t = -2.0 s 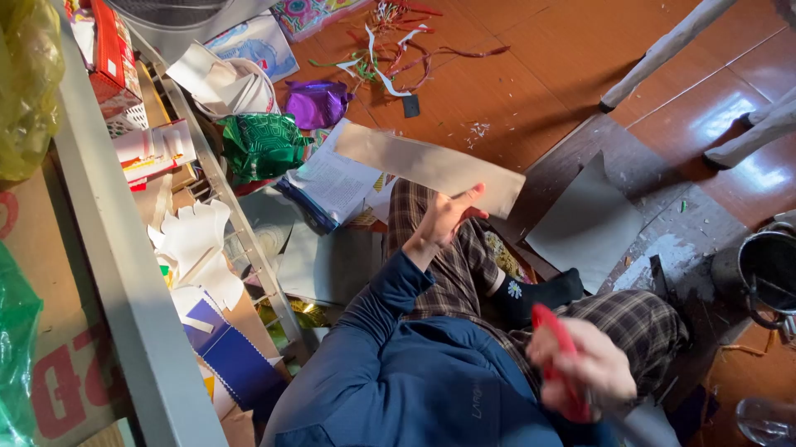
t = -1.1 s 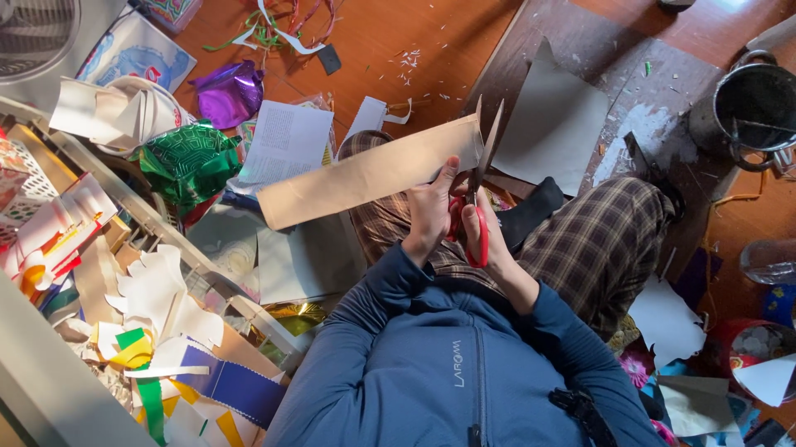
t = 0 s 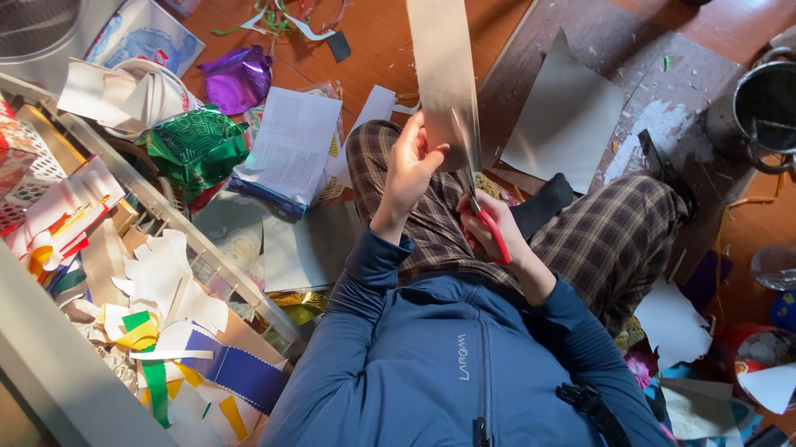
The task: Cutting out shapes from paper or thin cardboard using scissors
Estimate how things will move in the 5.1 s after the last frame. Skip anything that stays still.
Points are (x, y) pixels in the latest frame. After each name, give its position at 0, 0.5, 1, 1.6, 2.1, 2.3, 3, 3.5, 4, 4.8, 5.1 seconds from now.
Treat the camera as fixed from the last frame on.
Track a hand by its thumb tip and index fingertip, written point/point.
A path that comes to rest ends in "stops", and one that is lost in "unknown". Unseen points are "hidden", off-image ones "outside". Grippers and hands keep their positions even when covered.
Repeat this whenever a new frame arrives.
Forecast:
red-handled scissors: (476, 199) (479, 202) (460, 223) (468, 223) (466, 208) (470, 204) (487, 199) (480, 199) (489, 193) (505, 174) (508, 177)
long tan cardboard strip: (443, 68) (470, 74) (418, 97) (425, 98) (451, 100) (448, 99) (490, 132) (477, 147) (492, 146) (503, 164) (495, 181)
left hand: (454, 151)/(439, 105) (454, 174)/(447, 114) (410, 96)/(393, 100) (411, 98)/(405, 94) (446, 107)/(434, 103) (439, 103)/(435, 112) (484, 138)/(475, 156) (465, 121)/(460, 142) (482, 130)/(479, 139) (489, 169)/(508, 168) (497, 166)/(504, 165)
right hand: (463, 219)/(458, 212) (467, 210)/(463, 211) (448, 230)/(443, 237) (456, 214)/(451, 226) (458, 215)/(444, 222) (462, 209)/(455, 220) (476, 192)/(467, 181) (469, 194)/(470, 211) (472, 189)/(472, 201) (491, 163)/(485, 174) (500, 165)/(490, 181)

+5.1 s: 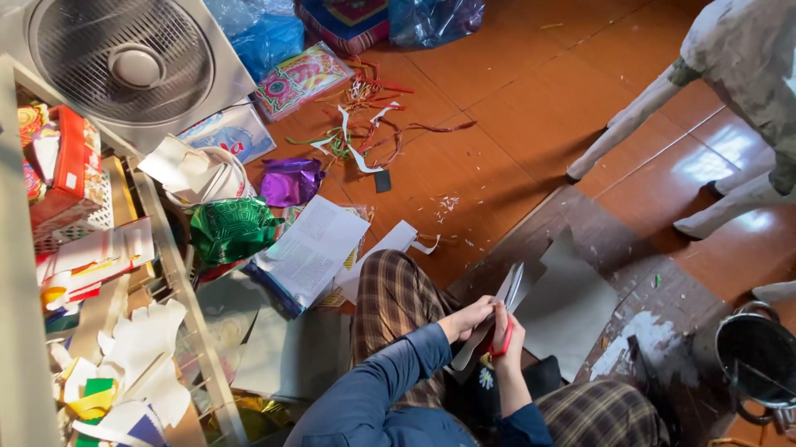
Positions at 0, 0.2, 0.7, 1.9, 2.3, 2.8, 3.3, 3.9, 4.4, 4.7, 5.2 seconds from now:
red-handled scissors: (506, 317) (495, 313) (507, 301) (513, 298) (533, 301) (579, 299) (550, 299) (517, 297) (510, 293) (509, 294) (499, 301)
long tan cardboard strip: (493, 315) (477, 320) (482, 307) (480, 302) (485, 287) (501, 296) (470, 255) (414, 262) (400, 259) (392, 259) (401, 260)
left hand: (498, 302)/(504, 302) (488, 299)/(489, 300) (487, 302)/(484, 299) (485, 319)/(485, 304) (482, 285)/(486, 295) (453, 304)/(466, 297) (484, 335)/(490, 312) (458, 267)/(462, 255) (466, 281)/(459, 257) (469, 284)/(463, 262) (469, 290)/(464, 261)
right hand: (501, 303)/(488, 315) (490, 305)/(486, 307) (493, 296)/(498, 292) (507, 292)/(503, 289) (532, 288)/(530, 290) (541, 299)/(568, 279) (537, 290)/(548, 300) (504, 290)/(504, 276) (485, 296)/(498, 279) (478, 297)/(497, 280) (471, 303)/(491, 279)

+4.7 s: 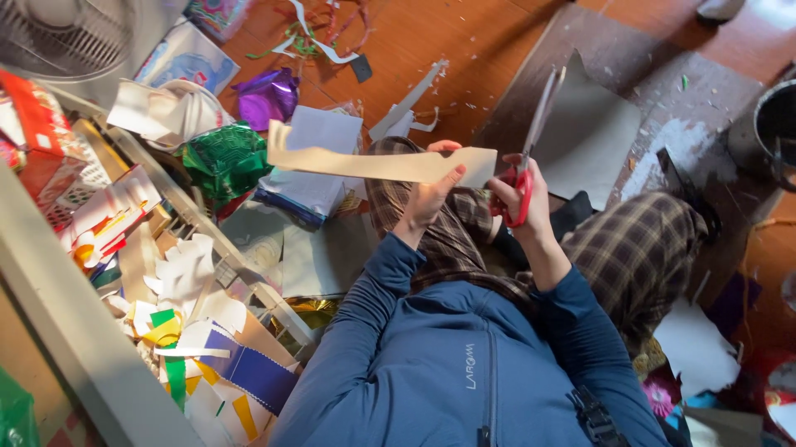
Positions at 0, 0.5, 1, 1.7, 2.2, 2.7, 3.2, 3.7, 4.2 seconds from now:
red-handled scissors: (522, 168) (512, 177) (509, 178) (478, 182) (483, 185) (480, 198) (483, 198) (474, 208) (460, 226)
long tan cardboard strip: (386, 164) (398, 164) (402, 161) (382, 174) (372, 169) (371, 85) (474, 59) (412, 80) (401, 109)
left hand: (474, 167)/(463, 145) (477, 175)/(466, 145) (481, 182)/(477, 153) (463, 145)/(437, 121) (472, 163)/(458, 129) (450, 159)/(432, 114) (452, 159)/(447, 106) (426, 122)/(430, 104) (394, 116)/(415, 113)
right hand: (489, 179)/(506, 156) (483, 188)/(499, 156) (486, 192)/(493, 163) (469, 188)/(457, 177) (472, 199)/(466, 188) (474, 214)/(465, 204) (469, 204)/(467, 201) (467, 221)/(465, 216) (450, 232)/(440, 229)

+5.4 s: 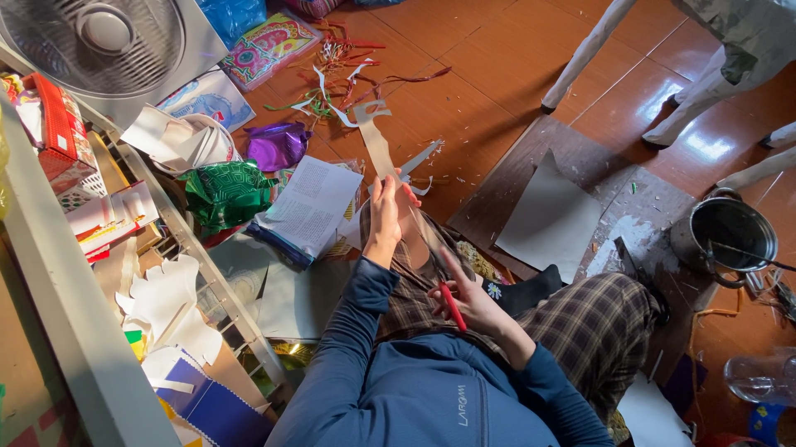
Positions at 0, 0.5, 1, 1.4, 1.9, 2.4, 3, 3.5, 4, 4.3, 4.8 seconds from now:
red-handled scissors: (443, 283) (448, 277) (449, 276) (452, 274) (454, 272) (456, 270) (459, 277) (468, 273) (469, 268) (484, 265) (490, 265)
long tan cardboard strip: (391, 184) (400, 191) (407, 197) (412, 192) (413, 192) (418, 181) (430, 184) (455, 202) (460, 230) (471, 251) (465, 276)
left hand: (386, 173)/(397, 169) (392, 178)/(405, 175) (400, 183)/(409, 180) (407, 181)/(418, 178) (405, 180)/(415, 175) (422, 189)/(423, 204) (429, 190)/(430, 200) (452, 209)/(454, 226) (462, 203)/(458, 222) (480, 230)/(470, 243) (482, 241)/(472, 260)
right hand: (433, 294)/(442, 247) (446, 286)/(438, 253) (444, 277)/(427, 265) (448, 272)/(434, 274) (445, 275)/(436, 287) (445, 275)/(435, 286) (454, 275)/(441, 284) (454, 270)/(446, 274) (460, 268)/(457, 279) (476, 261)/(469, 276) (485, 260)/(475, 270)

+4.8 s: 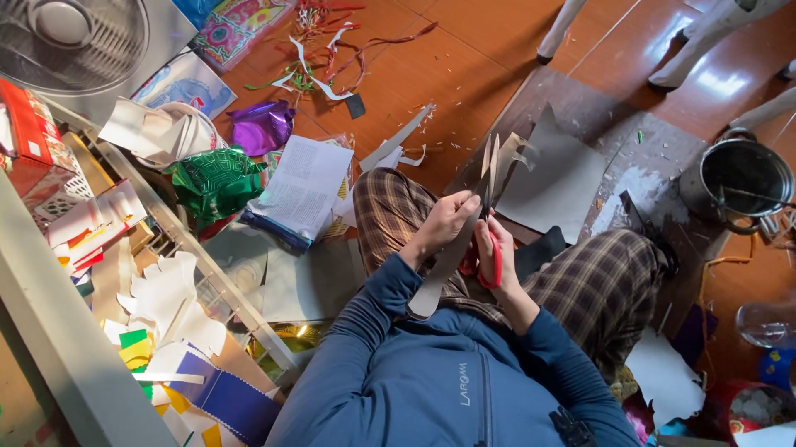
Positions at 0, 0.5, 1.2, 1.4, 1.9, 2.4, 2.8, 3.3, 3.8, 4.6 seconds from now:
red-handled scissors: (486, 221) (499, 207) (503, 225) (506, 226) (520, 233) (516, 238) (510, 236) (504, 235) (499, 231) (511, 235)
long tan cardboard strip: (460, 233) (454, 225) (455, 222) (459, 227) (437, 200) (390, 162) (393, 158) (389, 145) (423, 141) (453, 236)
blade-shaped cardboard cutout: (396, 139) (396, 139) (396, 139) (396, 139) (396, 139) (396, 139) (406, 126) (389, 131) (425, 134) (451, 239)
notched cardboard offcut: hidden hidden hidden hidden (498, 200) (495, 205) (488, 206) (481, 209) (480, 209) (500, 208)
left hand: (477, 197)/(467, 218) (457, 182)/(465, 199) (480, 191)/(481, 206) (487, 197)/(486, 213) (445, 169)/(448, 178) (414, 150)/(401, 146) (409, 158)/(397, 149) (400, 138)/(397, 132) (431, 153)/(424, 139) (453, 249)/(462, 237)
right hand: (480, 216)/(471, 227) (472, 218)/(484, 199) (484, 226)/(488, 214) (484, 231)/(495, 220) (497, 230)/(513, 225) (498, 238)/(507, 229) (492, 238)/(499, 229) (485, 237)/(492, 228) (484, 235)/(488, 223) (496, 230)/(504, 222)

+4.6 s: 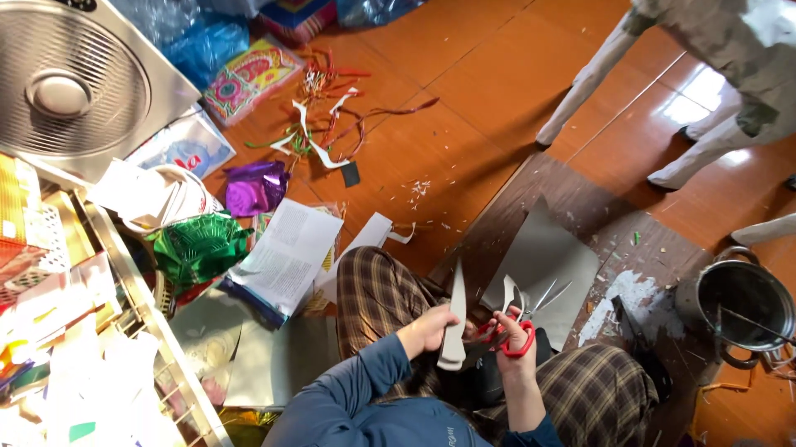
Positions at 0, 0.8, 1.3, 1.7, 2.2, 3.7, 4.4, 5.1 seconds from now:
red-handled scissors: (517, 322) (519, 307) (498, 308) (535, 299) (537, 300) (530, 307) (525, 316) (524, 315)
long tan cardboard strip: (455, 317) (421, 26) (382, 29) stops
blade-shaped cardboard cutout: (453, 325) (411, 32) (373, 27) stops
notched cardboard offcut: (509, 293) (495, 280) (487, 291) (502, 301) (503, 296) (336, 176) stops
large grey cardboard sheet: (545, 271) (545, 271) (545, 271) (545, 271) (545, 271) (545, 271) (545, 271) (544, 241)
left hand: (454, 324)/(465, 311) (392, 60)/(370, 29) (486, 267)/(498, 284) (507, 317)/(512, 301) (510, 324)/(510, 302) (499, 281)/(498, 276) (511, 278)/(498, 271) (491, 279)/(496, 272)
right hand: (502, 316)/(512, 305) (502, 308)/(508, 297) (480, 321)/(483, 297) (509, 296)/(527, 280) (516, 288)/(533, 280) (525, 298)/(519, 291) (516, 308)/(511, 303) (514, 310)/(509, 302)

